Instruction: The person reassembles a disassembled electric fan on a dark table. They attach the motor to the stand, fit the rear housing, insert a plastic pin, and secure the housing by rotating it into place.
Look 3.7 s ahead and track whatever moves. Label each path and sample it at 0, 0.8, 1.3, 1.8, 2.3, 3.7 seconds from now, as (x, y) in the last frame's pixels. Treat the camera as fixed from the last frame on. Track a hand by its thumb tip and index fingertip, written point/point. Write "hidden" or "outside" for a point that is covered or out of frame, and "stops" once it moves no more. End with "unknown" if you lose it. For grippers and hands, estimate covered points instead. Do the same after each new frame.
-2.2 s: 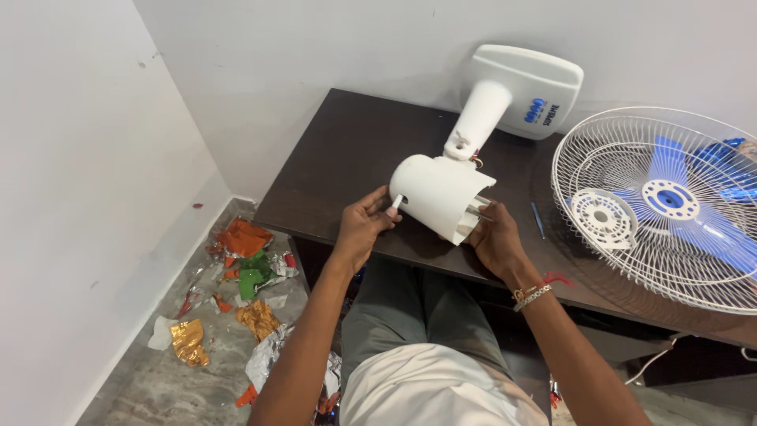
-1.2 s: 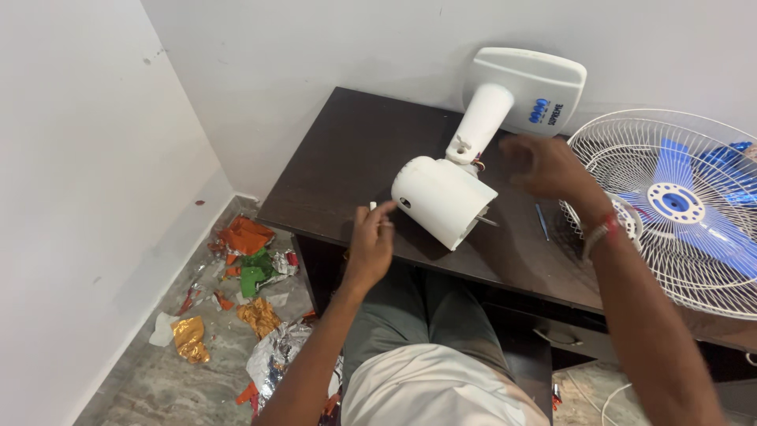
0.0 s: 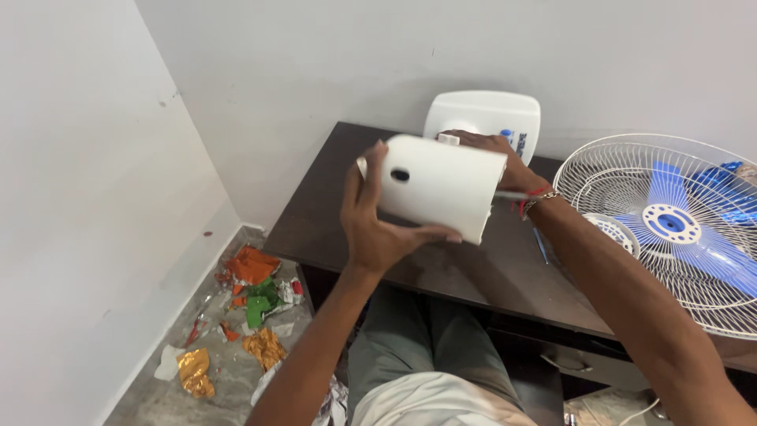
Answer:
white fan stand with motor: (467, 133) (437, 200) (437, 193) (439, 189) (445, 191) (445, 191)
white plastic motor housing: (440, 187) (494, 88) (487, 70) (491, 59) (498, 49) (478, 62)
small white plastic pin: (362, 167) outside outside outside outside outside
left hand: (455, 237)/(378, 148) (524, 86)/outside (510, 63)/outside (506, 55)/outside (507, 24)/outside (481, 72)/(448, 1)
right hand: (456, 183)/(446, 148) (441, 191)/(431, 152) (442, 169)/(438, 138) (447, 163)/(441, 149) (499, 94)/(512, 72) outside

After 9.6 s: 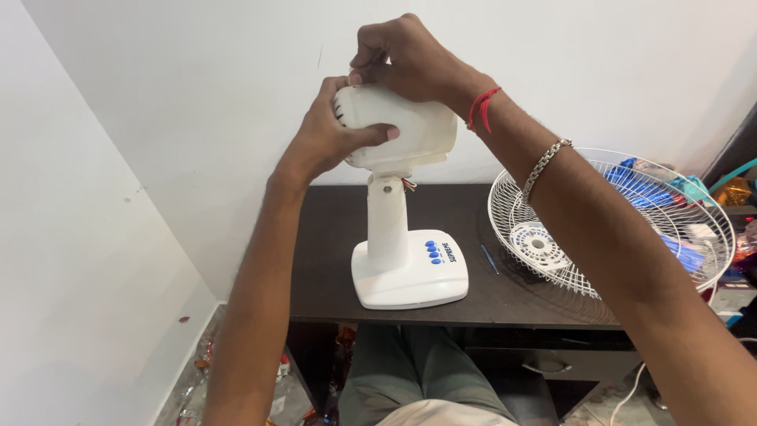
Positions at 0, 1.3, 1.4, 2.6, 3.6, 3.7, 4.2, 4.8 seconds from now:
white plastic motor housing: (395, 128) (398, 125) (398, 126) (373, 127) (384, 128) stops
left hand: (393, 136)/(356, 85) (397, 136)/(357, 88) (397, 134)/(358, 86) (362, 126)/(342, 87) (380, 129)/(351, 94) stops
right hand: (351, 77)/(360, 66) (363, 47)/(365, 39) (355, 49)/(363, 38) (339, 58)/(350, 51) (339, 61)/(353, 53) (340, 62)/(353, 57) (335, 65)/(350, 63) (319, 59)/(334, 48)

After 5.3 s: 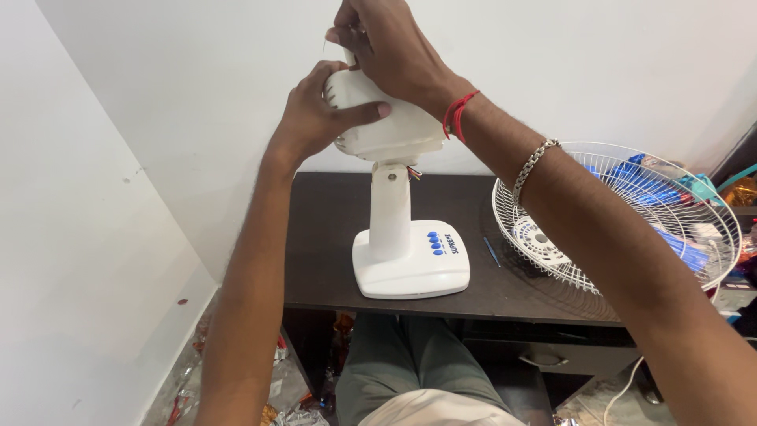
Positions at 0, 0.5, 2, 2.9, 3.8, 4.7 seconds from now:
right hand: (332, 33)/(348, 30) (337, 34)/(349, 33) (334, 52)/(352, 42) (352, 48)/(339, 36) (341, 47)/(340, 38) (351, 46)/(346, 13)

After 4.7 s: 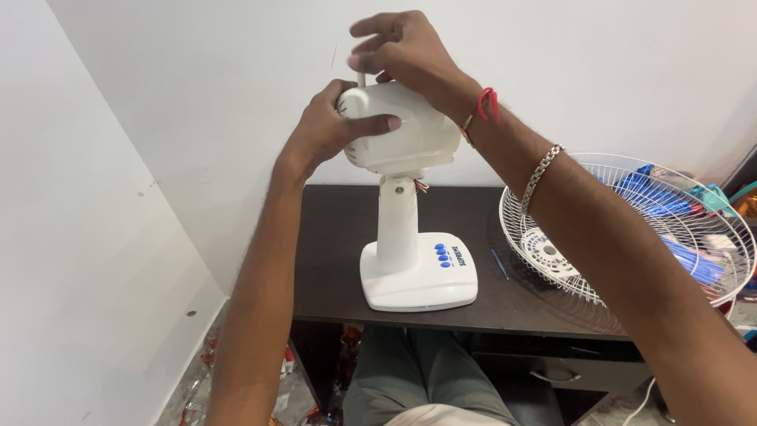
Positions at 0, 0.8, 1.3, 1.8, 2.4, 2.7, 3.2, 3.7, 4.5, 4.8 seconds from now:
left hand: (392, 127)/(364, 99) (389, 106)/(337, 41) (393, 109)/(349, 50) (393, 109)/(346, 46) (394, 110)/(344, 46) (394, 109)/(345, 44) (396, 111)/(344, 45) (396, 110)/(347, 45) (391, 111)/(340, 51) (392, 110)/(338, 51)
right hand: (361, 64)/(356, 33) (355, 65)/(365, 26) (363, 66)/(355, 32) (356, 66)/(366, 30) (366, 63)/(355, 17) (363, 62)/(360, 16) (366, 68)/(368, 17) (359, 72)/(367, 23) (357, 71)/(361, 30) (358, 70)/(369, 30)

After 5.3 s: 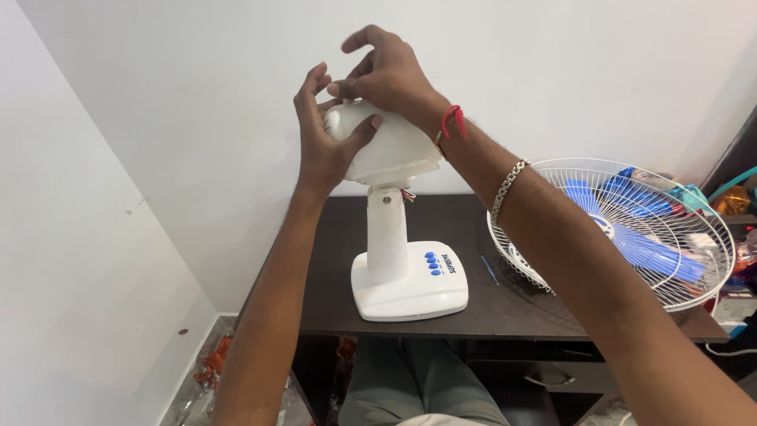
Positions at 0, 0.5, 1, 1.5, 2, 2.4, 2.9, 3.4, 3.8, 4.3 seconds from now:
left hand: (378, 123)/(322, 67) (376, 122)/(321, 67) (354, 103)/(345, 79) (347, 79)/(347, 76) (355, 81)/(346, 63) (360, 78)/(331, 72) (352, 78)/(345, 59) (357, 78)/(346, 57) (354, 77)/(356, 69) (360, 78)/(331, 77)
right hand: (340, 90)/(352, 47) (341, 83)/(353, 52) (346, 89)/(353, 54) (393, 165)/(380, 96) (392, 165)/(381, 93) (390, 161)/(385, 90) (398, 162)/(379, 94) (413, 106)/(406, 65) (440, 75)/(423, 100) (444, 64)/(429, 99)

